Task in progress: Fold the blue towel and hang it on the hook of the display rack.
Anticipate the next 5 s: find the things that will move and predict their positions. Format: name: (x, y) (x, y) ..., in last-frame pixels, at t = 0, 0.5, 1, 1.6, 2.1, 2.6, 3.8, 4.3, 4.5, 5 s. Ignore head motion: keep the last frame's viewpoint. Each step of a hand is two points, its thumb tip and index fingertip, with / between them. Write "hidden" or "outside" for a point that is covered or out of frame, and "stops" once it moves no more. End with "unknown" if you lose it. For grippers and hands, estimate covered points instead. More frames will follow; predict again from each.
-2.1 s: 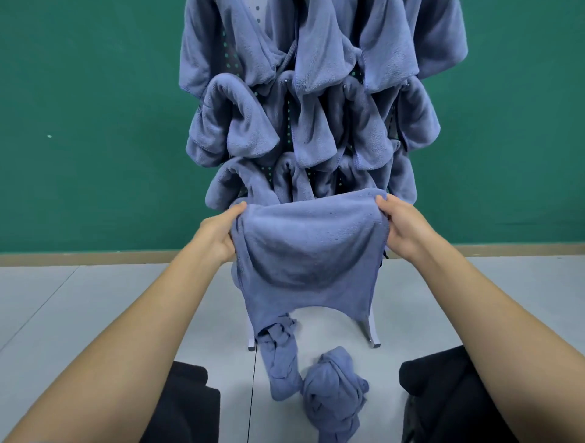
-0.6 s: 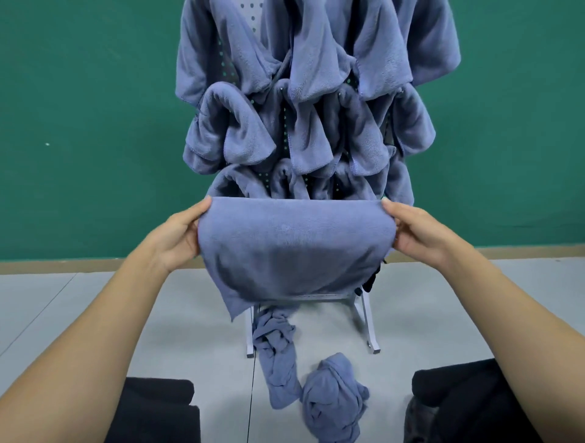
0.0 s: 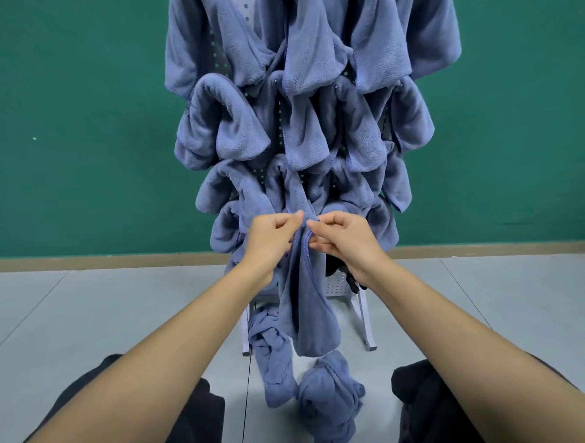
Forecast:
blue towel: (309, 288) (310, 273) (317, 285) (307, 274) (312, 282) (338, 184) (343, 167) (336, 195) (352, 179) (326, 182)
left hand: (305, 211)/(303, 232) (306, 221)/(316, 219) (307, 238)/(302, 238) (321, 224)/(313, 218) (305, 213)/(300, 201) (325, 243)/(312, 229) (313, 283)/(312, 272) (342, 209)/(342, 204) (312, 260)/(306, 268) (354, 205)/(317, 182)
right hand: (308, 222)/(311, 226) (318, 250)/(319, 232) (316, 234)/(331, 234) (318, 219)/(309, 225) (317, 221)/(321, 215) (350, 105)/(350, 103) (374, 59)/(370, 49) (367, 89)/(356, 80) (394, 70)/(388, 65) (333, 111)/(351, 110)

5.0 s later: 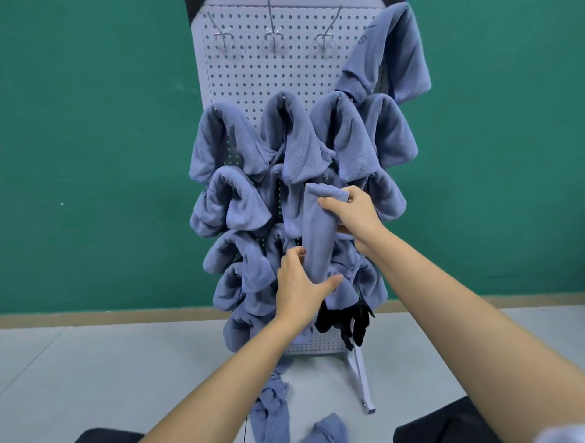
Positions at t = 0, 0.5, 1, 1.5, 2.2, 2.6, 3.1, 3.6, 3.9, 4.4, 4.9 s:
blue towel: (319, 247) (293, 260) (301, 194) (318, 110) (334, 6) (329, 47) (329, 56) (314, 68) stops
blue towel: (326, 430) (326, 430) (326, 430) (326, 430) (326, 430) (326, 430) (326, 430) (326, 430) (326, 430) (326, 430) (323, 388)
left hand: (341, 273)/(310, 253) (275, 246)/(279, 239) (276, 190)/(290, 175) (301, 93)/(285, 93) outside (317, 46)/(308, 34) (326, 74)/(310, 55) (314, 151)/(307, 145) (292, 293)/(291, 296) (290, 401)/(293, 408) (319, 433)/(324, 421)
right hand: (321, 200)/(334, 200) (331, 239)/(341, 232) (328, 205)/(315, 188) (358, 87)/(356, 81) outside (346, 52)/(355, 48) (343, 80)/(353, 67) (350, 165)/(354, 147) (325, 299)/(325, 285) (326, 398)/(326, 389) (329, 434)/(337, 439)

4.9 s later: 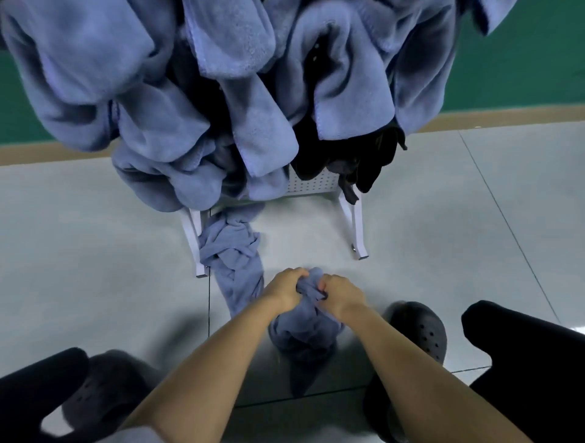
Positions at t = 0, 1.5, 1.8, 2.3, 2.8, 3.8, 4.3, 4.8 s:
blue towel: (306, 324) (145, 404) (134, 333) hidden hidden (154, 278) (255, 307) (133, 266)
left hand: (299, 292)/(305, 276) outside/(201, 17) outside/(252, 61) (98, 14)/(103, 60) unknown
right hand: (311, 293)/(320, 294) outside/(215, 18) (209, 118)/(218, 122) (216, 187)/(239, 202) (260, 118)/(262, 177) outside outside outside

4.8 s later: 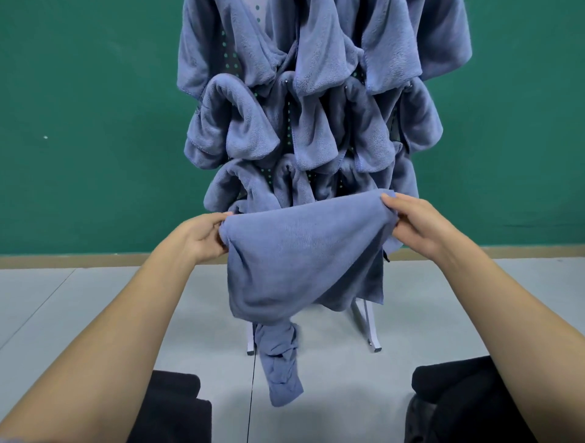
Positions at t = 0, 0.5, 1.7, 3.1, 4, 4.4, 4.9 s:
blue towel: (306, 258) (312, 266) (299, 272) (325, 282) (319, 266) (310, 265) (359, 237)
left hand: (235, 222)/(238, 218) (229, 211)/(235, 206) (235, 203)/(237, 207) (314, 230)/(309, 217) (323, 229)/(318, 205) (307, 207)/(306, 191) (304, 221)/(301, 211)
right hand: (380, 199)/(372, 198) (386, 203)/(388, 203) (364, 207)/(365, 209) (323, 232)/(331, 231) (330, 209)/(319, 213) (322, 226)/(320, 208) (342, 187)/(357, 183)

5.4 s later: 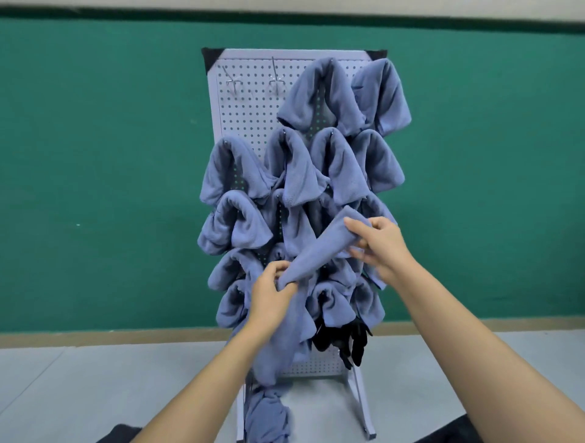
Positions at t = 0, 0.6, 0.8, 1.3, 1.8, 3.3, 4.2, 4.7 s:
blue towel: (300, 272) (288, 245) (287, 229) (301, 183) (278, 37) (281, 107) stops
blue towel: (267, 416) (267, 416) (267, 416) (267, 416) (267, 416) (267, 416) (267, 416) (270, 364)
left hand: (292, 282)/(293, 267) (275, 245)/(284, 236) (282, 250)/(278, 237) (282, 172)/(290, 159) (244, 22)/(248, 25) (272, 185)/(267, 178) (261, 413)/(264, 424) (270, 438)/(268, 433)
right hand: (345, 219)/(362, 228) (298, 244)/(287, 230) (305, 212)/(293, 203) (324, 177)/(310, 166) (296, 28)/(301, 30) (319, 201)/(318, 185) (299, 420)/(298, 413) (282, 432)/(280, 429)

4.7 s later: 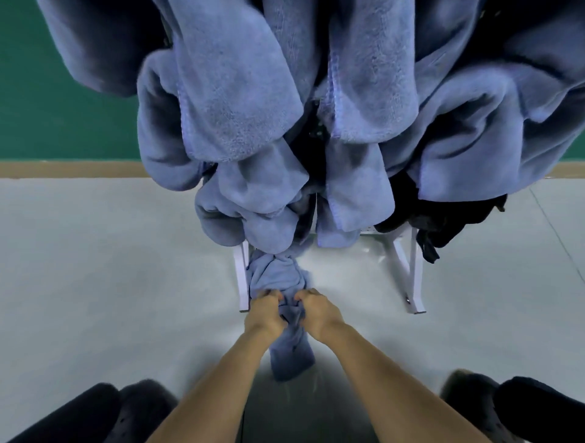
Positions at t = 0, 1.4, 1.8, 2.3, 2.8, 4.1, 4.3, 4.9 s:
left hand: (285, 313)/(281, 304) (501, 222)/(460, 274) (299, 220)/(291, 259) (444, 268)/(417, 295) (379, 161)/(375, 170) (285, 258)/(313, 291) (361, 343)/(345, 325) unknown

